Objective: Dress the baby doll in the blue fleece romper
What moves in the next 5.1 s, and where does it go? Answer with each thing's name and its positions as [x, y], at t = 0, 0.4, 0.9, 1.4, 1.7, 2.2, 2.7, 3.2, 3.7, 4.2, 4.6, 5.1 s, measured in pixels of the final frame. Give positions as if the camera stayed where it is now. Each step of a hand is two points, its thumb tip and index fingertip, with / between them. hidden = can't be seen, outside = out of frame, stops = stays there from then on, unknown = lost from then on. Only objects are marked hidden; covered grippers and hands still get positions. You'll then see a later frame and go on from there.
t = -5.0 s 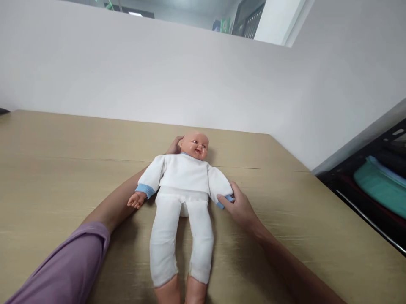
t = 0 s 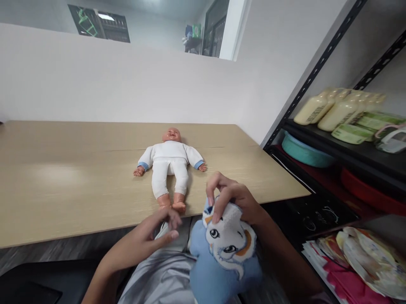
blue fleece romper: [223, 263] [202, 248] [198, 245] [199, 219] [182, 222] [179, 219] [185, 225] [179, 230] [173, 226] [170, 216] stops
left hand: [181, 230]/[183, 224] [204, 218]/[203, 203] [191, 215]/[184, 209] [185, 219]/[182, 211] [184, 201]/[188, 194] [187, 201]/[189, 190] [180, 238]/[189, 212] [171, 210]/[177, 216] [170, 231]/[169, 226] [158, 208]/[153, 206] [157, 212]/[159, 209] [158, 212]/[158, 193]
right hand: [215, 224]/[213, 223] [204, 204]/[196, 184] [231, 245]/[216, 247] [213, 215]/[210, 205] [197, 208]/[192, 193] [183, 221]/[176, 199] [179, 203]/[175, 196] [177, 222]/[169, 212] [161, 234]/[156, 209] [166, 210]/[160, 198] [176, 214]/[167, 198] [173, 214]/[168, 195]

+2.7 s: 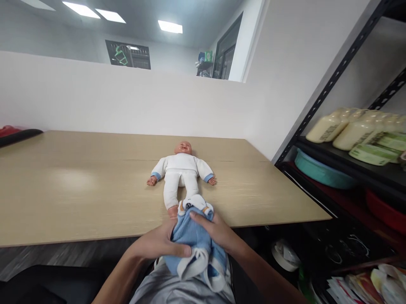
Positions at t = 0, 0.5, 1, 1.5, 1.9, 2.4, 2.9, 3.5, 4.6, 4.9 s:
blue fleece romper: [195, 238] [190, 243] [185, 238] [181, 228] [178, 228] [178, 229] [178, 230] [176, 227] [184, 211] [188, 209]
left hand: [192, 250]/[199, 225] [183, 221]/[187, 229] [181, 242]/[180, 238] [169, 219]/[164, 216] [166, 223]/[168, 221] [168, 223]/[170, 203] [166, 214]/[172, 203] [165, 215]/[173, 202] [169, 196]/[172, 193] [173, 186]/[173, 190]
right hand: [191, 214]/[187, 208] [189, 234]/[180, 223] [174, 244]/[169, 218] [177, 221]/[172, 208] [185, 227]/[177, 209] [182, 226]/[178, 206] [177, 223]/[179, 209] [177, 218]/[176, 207] [190, 196]/[192, 203] [199, 196]/[193, 199]

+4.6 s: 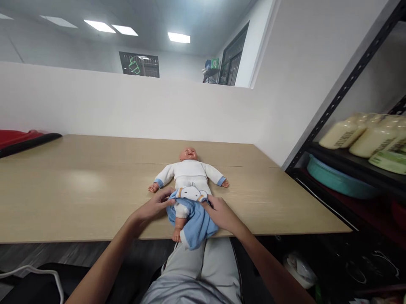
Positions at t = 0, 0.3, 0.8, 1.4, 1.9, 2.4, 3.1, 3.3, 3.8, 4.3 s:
blue fleece romper: [193, 216] [197, 214] [195, 217] [200, 219] [211, 218] [208, 213] [213, 218] [219, 225] [216, 221] [210, 217]
left hand: [178, 200]/[181, 198] [183, 190]/[182, 195] [182, 187]/[181, 189] [183, 194]/[179, 197] [207, 215]/[207, 205] [208, 215]/[208, 206] [217, 219]/[209, 218] [221, 236]/[208, 226] [212, 222]/[211, 210] [202, 219]/[212, 203]
right hand: [199, 201]/[200, 209] [208, 201]/[202, 204] [207, 233]/[206, 227] [212, 220]/[207, 215] [216, 212]/[208, 206] [217, 205]/[209, 202] [222, 223]/[220, 214] [225, 231]/[225, 222] [219, 226]/[221, 217] [211, 224]/[215, 210]

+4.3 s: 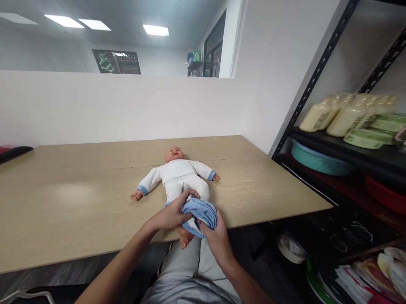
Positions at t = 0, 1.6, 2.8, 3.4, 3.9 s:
blue fleece romper: [199, 215] [197, 210] [195, 209] [183, 190] [178, 183]
left hand: [189, 218]/[200, 201] [193, 215]/[195, 201] [178, 204]/[180, 195] [168, 180]/[168, 182] [170, 163]/[168, 167]
right hand: [200, 221]/[204, 206] [202, 216]/[202, 201] [209, 201]/[204, 197] [189, 174]/[191, 177] [189, 164]/[191, 168]

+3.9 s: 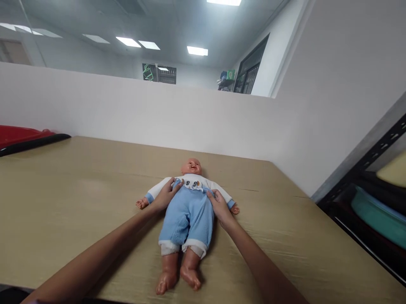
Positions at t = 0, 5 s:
blue fleece romper: [189, 211] [198, 212]
right hand: [207, 191]/[208, 195] [225, 188]/[223, 190]

